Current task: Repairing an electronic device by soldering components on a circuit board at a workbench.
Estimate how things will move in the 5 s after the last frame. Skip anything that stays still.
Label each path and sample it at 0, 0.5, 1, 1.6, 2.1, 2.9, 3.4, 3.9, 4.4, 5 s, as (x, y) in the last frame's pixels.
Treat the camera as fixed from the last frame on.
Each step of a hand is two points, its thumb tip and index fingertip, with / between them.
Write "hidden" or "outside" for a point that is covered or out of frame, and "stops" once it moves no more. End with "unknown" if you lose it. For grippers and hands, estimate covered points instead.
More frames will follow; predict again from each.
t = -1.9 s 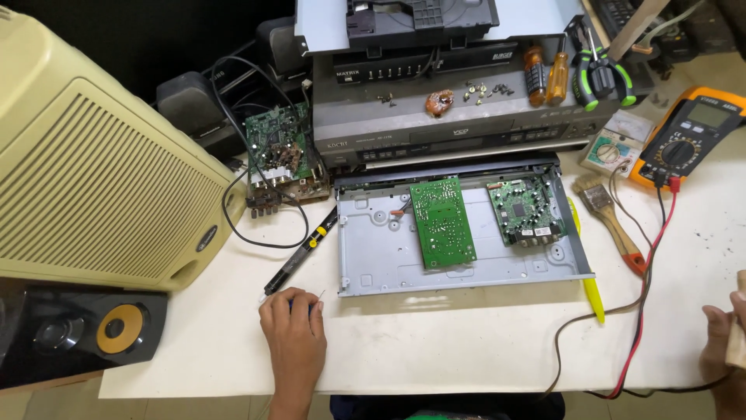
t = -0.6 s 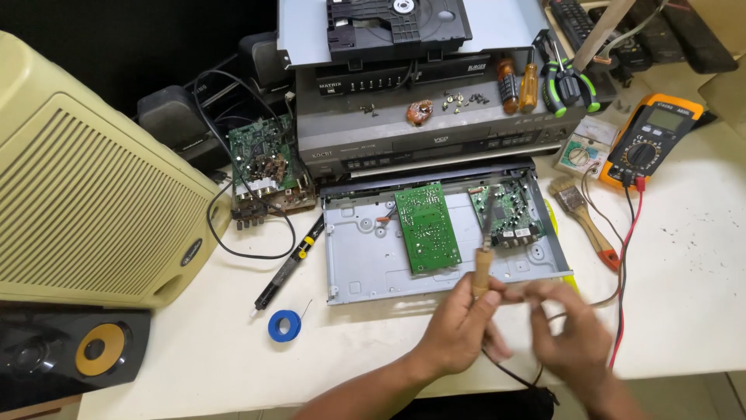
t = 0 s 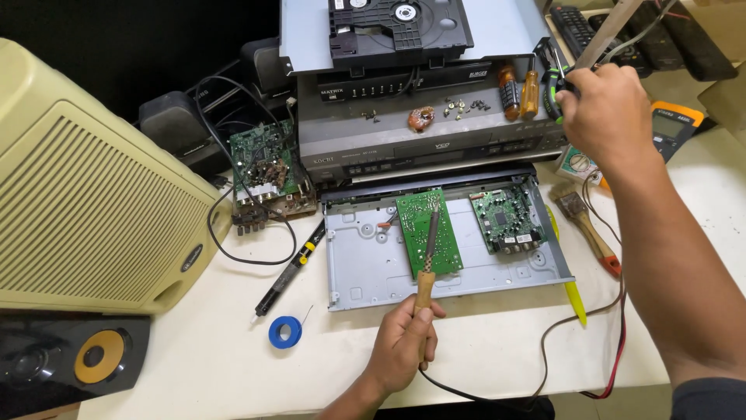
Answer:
wooden-handled soldering iron: (425, 280) (414, 282) (405, 305) (392, 315) (389, 320) (387, 322) (390, 329) (391, 329) (390, 330) (393, 335)
thin metal scraping tool with black handle: (559, 68) (569, 75) (479, 237) (422, 239) (419, 231) (422, 241) (428, 233) (420, 240) stops
left hand: (429, 310)/(442, 317) (412, 309)/(430, 319) (400, 329)/(426, 339) (387, 340)/(413, 354) (383, 343)/(411, 360) (385, 345)/(415, 352) (386, 347)/(423, 358) (387, 345)/(421, 362) (384, 344)/(416, 363) (386, 347)/(418, 371)
right hand: (564, 90)/(573, 73) (575, 78)/(584, 61) (486, 249)/(474, 224) (437, 247)/(425, 236) (440, 240)/(429, 230) (439, 248)/(428, 238) (445, 241)/(433, 232) (434, 248)/(423, 240) (438, 254)/(426, 247) (442, 248)/(429, 243)

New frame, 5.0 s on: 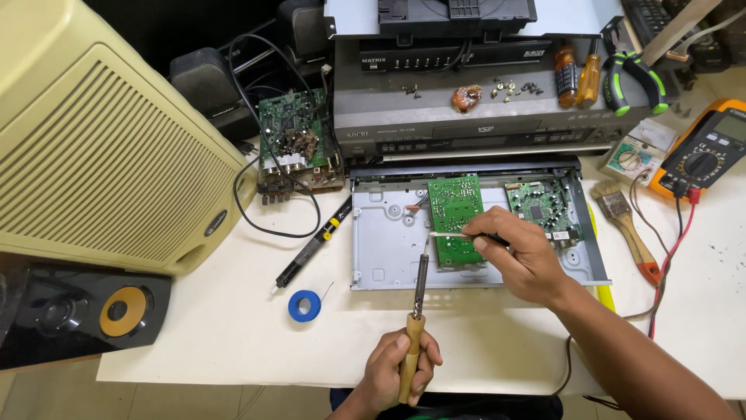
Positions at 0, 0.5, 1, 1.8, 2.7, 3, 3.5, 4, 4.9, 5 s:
thin metal scraping tool with black handle: (467, 236) (470, 231) (471, 226) (481, 228) (472, 240) (481, 228) (479, 224) (475, 238) (469, 240) (464, 237)
left hand: (408, 333)/(438, 360) (416, 339)/(439, 352) (421, 342)/(437, 350) (408, 338)/(441, 343) (411, 340)/(435, 345) (412, 340)/(433, 343) (415, 339)/(434, 339) (419, 339)/(428, 339) (405, 335)/(429, 344) (407, 336)/(429, 345)
right hand: (479, 239)/(465, 233) (482, 238)/(472, 230) (483, 234)/(473, 228) (493, 236)/(483, 230) (485, 240)/(474, 236) (492, 234)/(480, 230) (489, 228)/(479, 225) (487, 238)/(475, 236) (471, 243)/(470, 237) (463, 242)/(464, 234)

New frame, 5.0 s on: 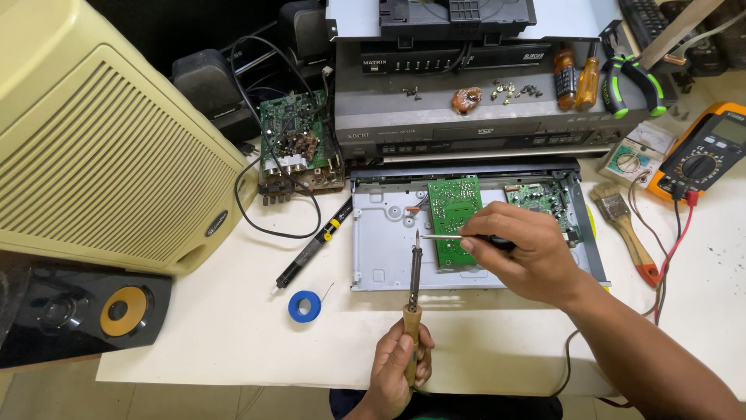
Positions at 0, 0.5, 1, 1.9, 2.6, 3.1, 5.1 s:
wooden-handled soldering iron: (413, 314) (414, 314) (415, 317) (417, 315) (411, 316) (410, 316) (432, 268)
thin metal scraping tool with black handle: (464, 237) (469, 234) (471, 220) (470, 238) (467, 238) (464, 224) hidden
left hand: (407, 336)/(429, 345) (410, 338)/(428, 349) (411, 339)/(427, 349) (414, 340)/(427, 348) (406, 338)/(428, 351) (401, 336)/(433, 352) (428, 285)/(448, 287)
right hand: (463, 242)/(464, 234) (469, 235)/(469, 230) (471, 222)/(472, 220) (469, 236)/(471, 238) (465, 238)/(467, 238) (463, 226)/(465, 227) unknown

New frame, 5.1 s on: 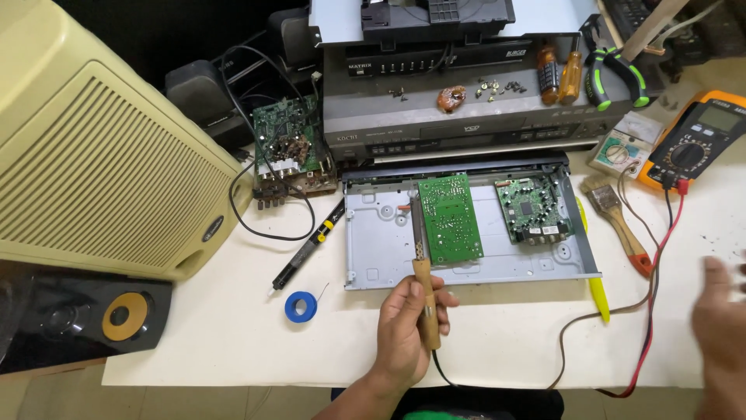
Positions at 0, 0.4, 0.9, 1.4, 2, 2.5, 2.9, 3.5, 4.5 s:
wooden-handled soldering iron: (422, 267) (437, 264) (441, 267) (440, 271) (492, 289) (622, 207) (518, 210) (508, 208) (508, 213)
blue spool of solder wire: (301, 307) (301, 307) (301, 307) (301, 307) (301, 307) (301, 307) (308, 303) (313, 300) (390, 218)
left hand: (417, 284)/(439, 286) (437, 281)/(454, 279) (447, 280)/(465, 284) (447, 283)/(463, 289) (493, 303)/(518, 306) (366, 302)/(352, 284) (324, 302)/(319, 287) (325, 285)/(324, 285) (405, 207)/(400, 207)

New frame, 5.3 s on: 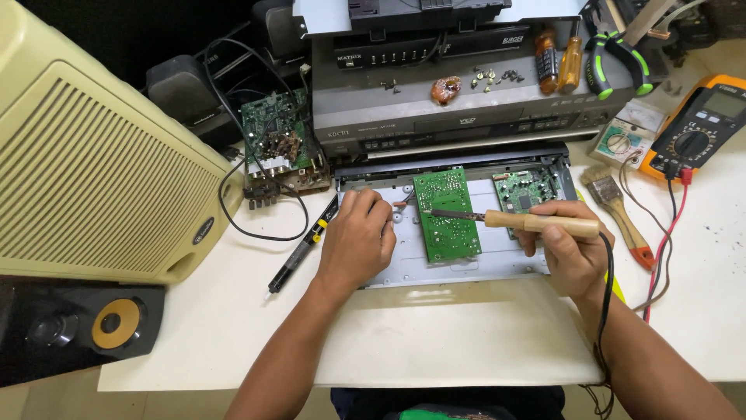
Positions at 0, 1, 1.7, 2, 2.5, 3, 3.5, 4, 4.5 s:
right hand: (552, 229)/(535, 213) (541, 239)/(522, 221) (540, 239)/(522, 220) (540, 239)/(522, 220) (542, 238)/(523, 219) (547, 234)/(528, 215) stops

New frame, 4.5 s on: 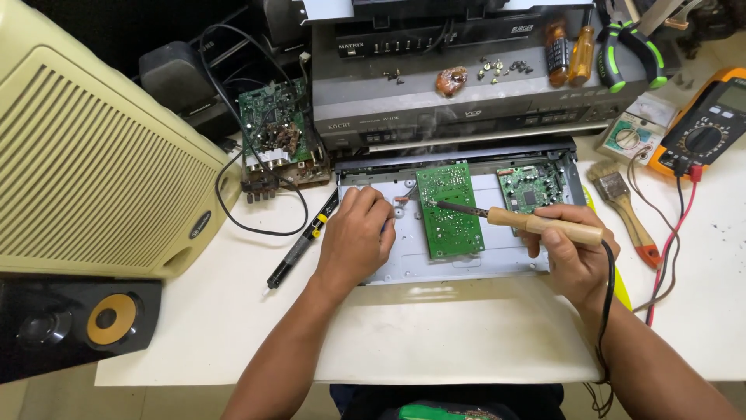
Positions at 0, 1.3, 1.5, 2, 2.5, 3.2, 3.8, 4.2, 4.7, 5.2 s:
wooden-handled soldering iron: (499, 217) (498, 217) (500, 217) (501, 219) (517, 217) (531, 220) stops
left hand: (387, 217)/(388, 215) (388, 218)/(388, 216) (389, 218)/(389, 216) (387, 219)/(387, 216) (389, 220)/(389, 218) (403, 222)/(401, 220) stops
right hand: (550, 233)/(540, 213) (548, 232)/(537, 214) (550, 231)/(540, 213) (554, 232)/(543, 214) (573, 227)/(563, 215) (591, 231)/(580, 218) stops

